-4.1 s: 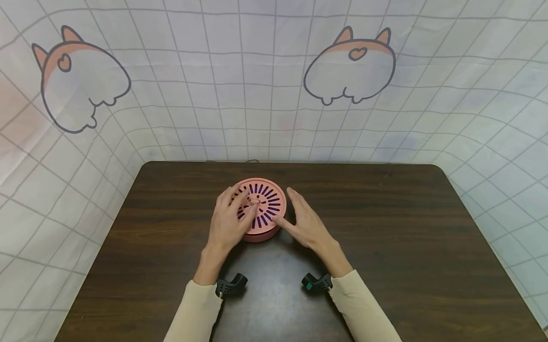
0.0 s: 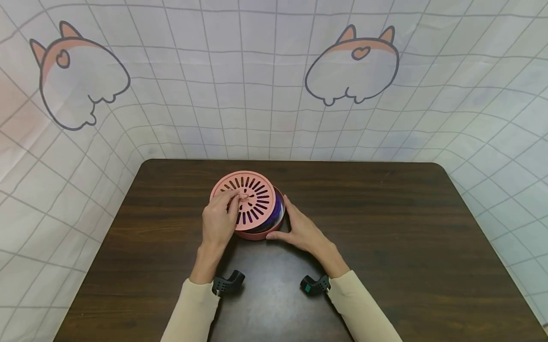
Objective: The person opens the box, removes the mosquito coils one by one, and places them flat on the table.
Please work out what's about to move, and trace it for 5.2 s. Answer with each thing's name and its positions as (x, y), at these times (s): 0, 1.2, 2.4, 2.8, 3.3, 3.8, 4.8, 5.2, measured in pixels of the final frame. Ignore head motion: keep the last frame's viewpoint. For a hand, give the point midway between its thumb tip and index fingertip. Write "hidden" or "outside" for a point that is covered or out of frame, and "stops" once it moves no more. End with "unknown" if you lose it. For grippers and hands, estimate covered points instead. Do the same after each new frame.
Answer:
pink slotted round lid: (243, 199) (208, 195) (184, 200) (178, 205) (174, 208) stops
left hand: (240, 192) (205, 189) (182, 195) (175, 199) (170, 203) stops

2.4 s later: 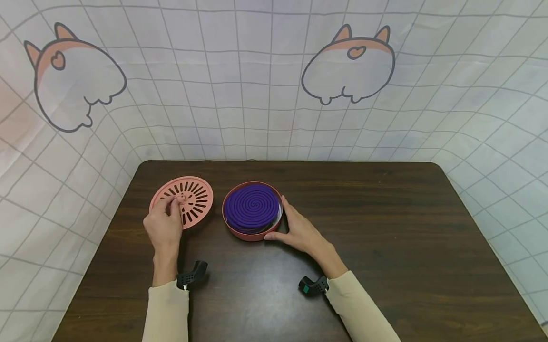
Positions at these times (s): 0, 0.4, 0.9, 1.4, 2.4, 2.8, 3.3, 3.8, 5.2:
pink slotted round lid: (181, 201) (175, 206) (171, 209) stops
left hand: (179, 196) (172, 200) (167, 204) (167, 207) (168, 208) (169, 205) (171, 198) (174, 193) (202, 188)

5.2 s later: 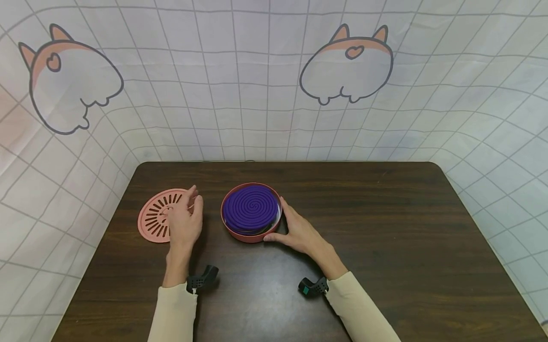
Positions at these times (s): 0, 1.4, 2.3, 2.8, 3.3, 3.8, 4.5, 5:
left hand: (200, 189) (223, 194) stops

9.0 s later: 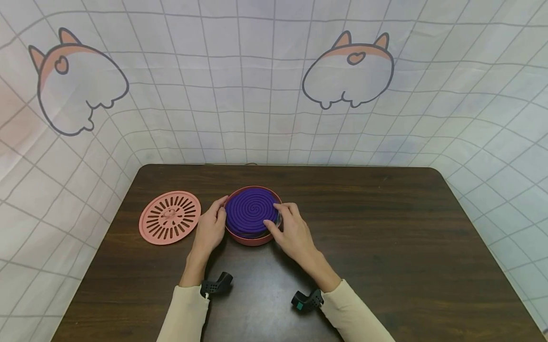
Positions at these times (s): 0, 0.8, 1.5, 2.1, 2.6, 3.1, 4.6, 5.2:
purple spiral mosquito coil: (252, 209) (250, 209) (250, 210) (251, 210) (250, 211) (251, 213) (255, 208) (268, 200)
right hand: (269, 212) (267, 213) (267, 213) (266, 215) (265, 216) (264, 216) (272, 210) (281, 203)

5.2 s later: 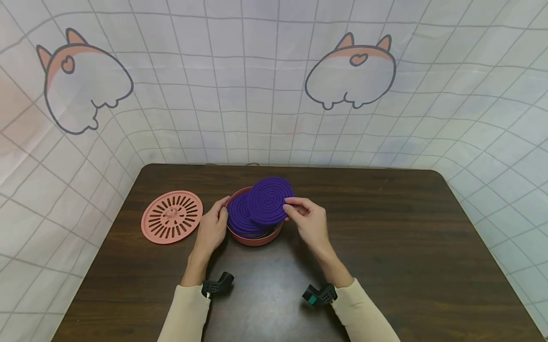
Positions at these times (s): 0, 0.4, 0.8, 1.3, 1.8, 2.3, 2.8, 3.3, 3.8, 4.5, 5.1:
purple spiral mosquito coil: (270, 200) (278, 194) (286, 187) (296, 183) (301, 181) (304, 182) stops
right hand: (283, 203) (289, 197) (298, 191) (306, 188) (310, 185) (311, 185) (312, 186) (314, 187) (315, 188) (317, 189) (322, 187)

